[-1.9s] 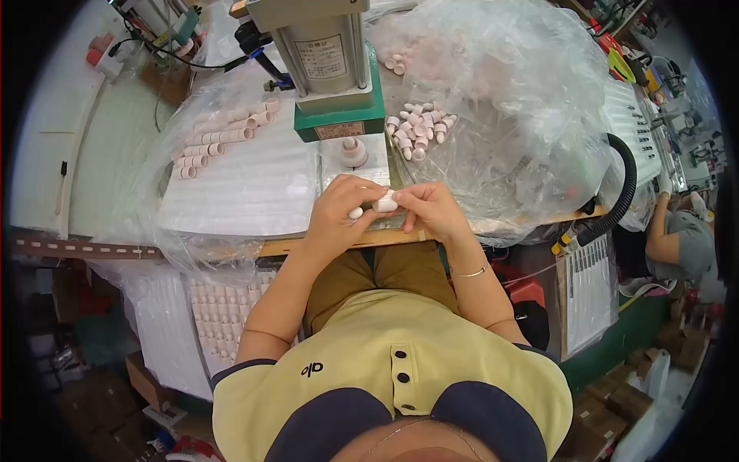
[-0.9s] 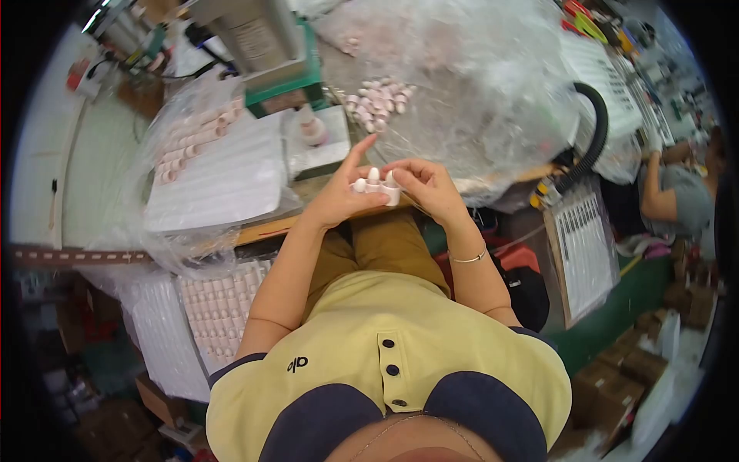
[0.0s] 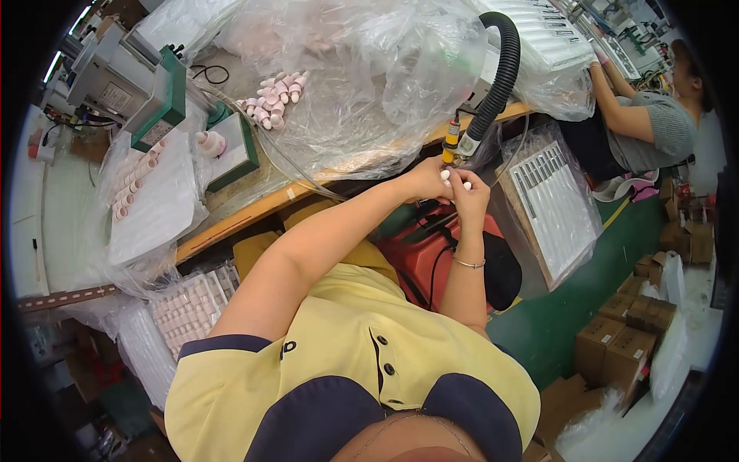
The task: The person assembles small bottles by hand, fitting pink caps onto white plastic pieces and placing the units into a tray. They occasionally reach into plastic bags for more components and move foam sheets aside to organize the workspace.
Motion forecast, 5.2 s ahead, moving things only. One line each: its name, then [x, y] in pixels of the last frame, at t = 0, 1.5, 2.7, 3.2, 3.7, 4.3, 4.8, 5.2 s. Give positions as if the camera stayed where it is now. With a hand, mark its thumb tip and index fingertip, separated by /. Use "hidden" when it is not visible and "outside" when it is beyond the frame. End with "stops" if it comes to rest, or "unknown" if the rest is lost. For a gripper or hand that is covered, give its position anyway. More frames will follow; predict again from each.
pink outer collar: hidden hidden [106, 211] [115, 203] [161, 174] [174, 161] [174, 167] hidden
pink dropper cap with white bulb: hidden hidden hidden [305, 157] [297, 144] [218, 151] [212, 164] [218, 128]
left hand: [457, 198]/[462, 175] [191, 378]/[182, 380] [124, 220]/[121, 212] [138, 212]/[132, 204] [195, 183]/[195, 169] [195, 160]/[208, 159] [202, 177]/[195, 160] [200, 143]/[195, 133]
right hand: [452, 173]/[452, 175] [334, 95]/[337, 82] [306, 107]/[300, 101] [295, 109]/[310, 104] [294, 153]/[296, 139] [213, 161]/[209, 147] [211, 155]/[214, 158] [208, 140]/[218, 125]

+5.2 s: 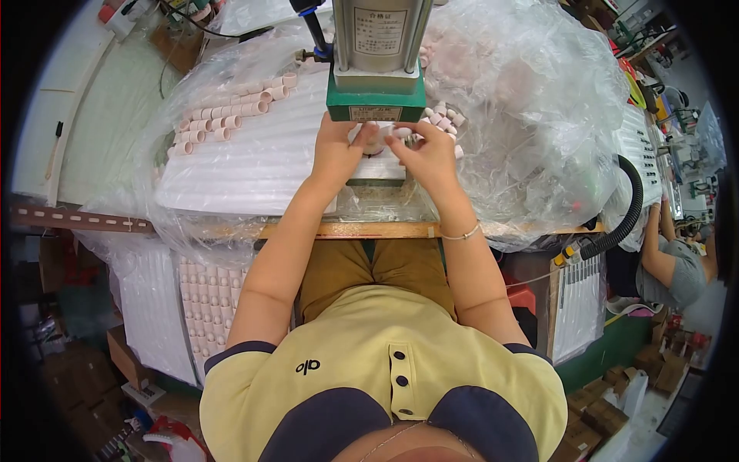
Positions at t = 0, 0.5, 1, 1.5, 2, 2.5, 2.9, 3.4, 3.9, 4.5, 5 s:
pink dropper cap with white bulb: [401, 133] [246, 107] [254, 106] [309, 157] [323, 170] [338, 183] [341, 166] [352, 187] [371, 198] [394, 223] [381, 203]
pink outer collar: hidden hidden [265, 108] [338, 149] [368, 158] [364, 166] [372, 168] [376, 168] [390, 183] [412, 205] [395, 174]
pink dropper cap with white bulb: hidden hidden [458, 149] [458, 150] [389, 158] [383, 170] [393, 171] [398, 167] [418, 182] [438, 195] [423, 169]
left hand: [370, 135]/[367, 120] [261, 110]/[255, 100] [263, 117]/[262, 102] [338, 159]/[338, 148] [362, 150]/[366, 158] [359, 157]/[362, 167] [369, 164]/[368, 167] [373, 159]/[376, 166] [395, 183]/[392, 182] [411, 190]/[407, 200] [384, 166]/[392, 174]
right hand: [390, 143]/[401, 129] [403, 142]/[414, 122] [461, 154]/[458, 143] [457, 154]/[463, 152] [393, 167]/[388, 148] [383, 177]/[381, 158] [387, 180]/[392, 157] [390, 178]/[391, 162] [405, 174]/[408, 180] [420, 178]/[425, 190] [416, 172]/[416, 159]

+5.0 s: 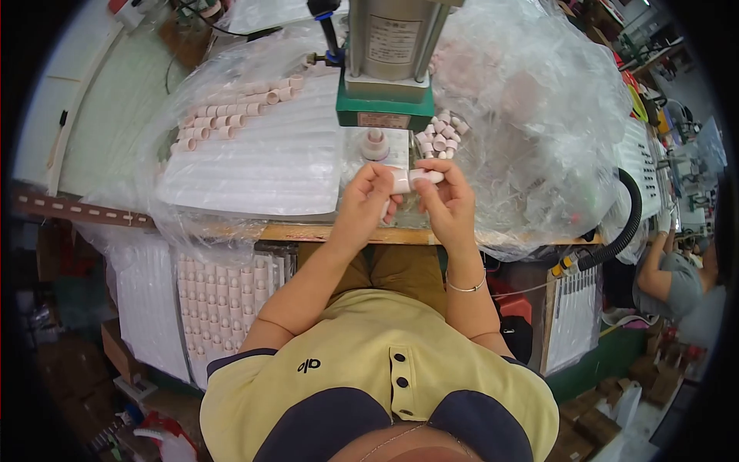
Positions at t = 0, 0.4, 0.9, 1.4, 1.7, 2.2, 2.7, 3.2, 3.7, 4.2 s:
pink dropper cap with white bulb: [385, 209] [363, 200] [360, 194] [367, 192] [294, 163] [217, 135] [271, 154] [351, 185] [349, 173] hidden
pink outer collar: [400, 181] [395, 181] [393, 192] [397, 186] [397, 135] hidden hidden hidden hidden hidden
pink dropper cap with white bulb: [427, 177] [418, 185] [403, 193] [405, 185] [404, 140] [385, 146] [364, 153] [342, 161] hidden hidden
pink outer collar: hidden hidden hidden hidden hidden [231, 123] [232, 131] [376, 165] [383, 173] hidden
pink dropper cap with white bulb: hidden hidden hidden hidden hidden [439, 167] [441, 175] [398, 165] [396, 175] [403, 141]
left hand: [389, 173]/[396, 181] [385, 169]/[389, 177] [389, 204]/[390, 185] [391, 191]/[392, 165] [370, 125]/[367, 114] [234, 141]/[231, 122] [234, 143]/[230, 129] [367, 157]/[374, 162] [382, 186]/[379, 165] [377, 142]/[355, 108]
right hand: [420, 179]/[421, 167] [412, 196]/[414, 174] [410, 192]/[403, 192] [411, 187]/[406, 183] [392, 149]/[401, 137] [439, 169]/[439, 155] [443, 183]/[440, 170] [398, 177]/[398, 157] [399, 175]/[397, 172] [388, 143]/[396, 128]

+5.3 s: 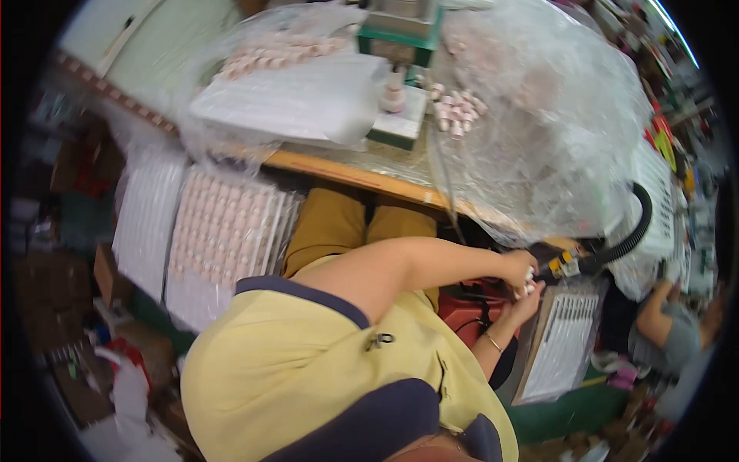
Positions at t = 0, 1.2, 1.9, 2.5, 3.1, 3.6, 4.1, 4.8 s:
pink dropper cap with white bulb: [529, 278] [191, 283] hidden hidden hidden hidden hidden hidden
pink outer collar: hidden hidden hidden [233, 76] [252, 77] [398, 123] [412, 126] [402, 118]
pink dropper cap with white bulb: hidden hidden hidden [475, 141] [486, 148] [416, 112] [434, 130] [411, 122]
left hand: [523, 298]/[533, 277] [194, 279]/[186, 272] [215, 134]/[214, 120] [230, 82]/[233, 72] [251, 85]/[249, 73] [389, 115]/[402, 123] [406, 118]/[414, 121] [404, 118]/[403, 113]
right hand: [543, 283]/[532, 281] [532, 208]/[514, 210] [468, 135]/[473, 123] [474, 144]/[474, 134] [484, 151]/[493, 143] [425, 112]/[418, 105] [428, 138]/[432, 121] [410, 128]/[418, 111]

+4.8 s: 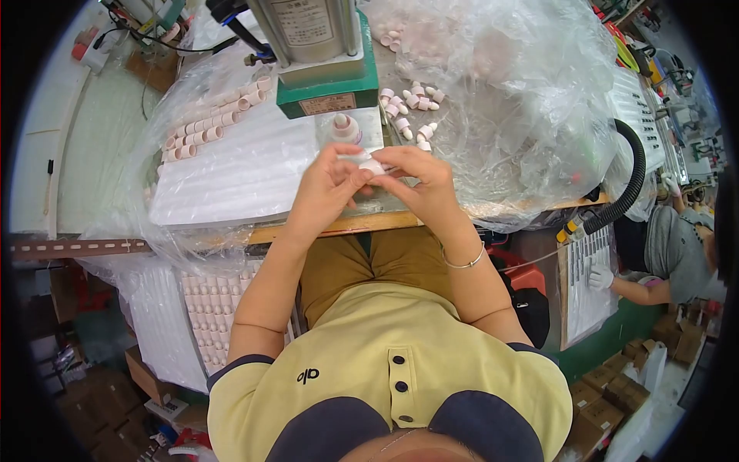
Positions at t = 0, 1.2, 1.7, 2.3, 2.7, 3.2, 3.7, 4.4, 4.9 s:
pink dropper cap with white bulb: [376, 167] [248, 96] [304, 164] [335, 185] [315, 169] [330, 189] [330, 185] [332, 169] [264, 138]
pink outer collar: hidden [260, 92] [331, 154] [360, 158] [352, 163] [356, 165] [351, 166] [365, 162] hidden
pink dropper cap with white bulb: hidden [426, 133] [402, 131] [384, 155] [374, 164] [378, 164] [368, 167] [382, 165] [272, 117]
left hand: [368, 166]/[364, 155] [258, 104]/[253, 91] [327, 159]/[333, 146] [344, 148]/[354, 154] [343, 157]/[347, 155] [349, 158]/[355, 165] [337, 145]/[345, 157] [363, 175]/[358, 159] [258, 112]/[265, 103]
right hand: [379, 177]/[380, 156] [423, 153]/[434, 142] [403, 138]/[402, 138] [378, 162]/[375, 137] [368, 176]/[368, 154] [370, 173]/[371, 154] [370, 179]/[368, 156] [376, 176]/[376, 159] [340, 138]/[346, 121]

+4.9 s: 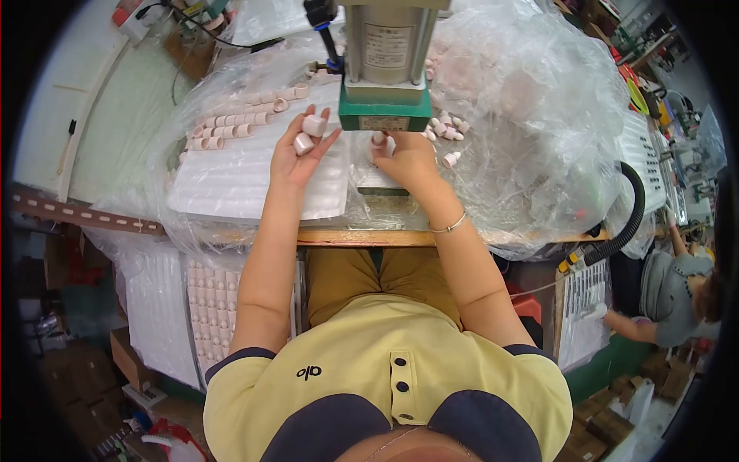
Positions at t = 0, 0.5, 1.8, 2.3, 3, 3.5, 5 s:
pink dropper cap with white bulb: [304, 143] hidden [366, 195] [365, 197] [360, 184] [360, 183] [397, 218]
pink dropper cap with white bulb: [314, 125] hidden [360, 172] [363, 170] [375, 182] [375, 185] [408, 208]
pink outer collar: hidden [277, 102] [387, 176] [388, 183] [396, 188] [393, 193] hidden
pink dropper cap with white bulb: [451, 158] [448, 168] [404, 178] [403, 184] [419, 191] [414, 197] [430, 218]
left hand: [303, 117]/[309, 110] [277, 101]/[275, 94] [379, 161]/[387, 179] [383, 167]/[388, 182] [392, 192]/[391, 181] [390, 187]/[389, 191] [426, 233]/[409, 166]
right hand: [376, 155]/[383, 140] [448, 179]/[449, 161] [407, 189]/[404, 171] [412, 196]/[409, 184] [410, 199]/[413, 188] [407, 203]/[410, 189] [433, 201]/[436, 185]

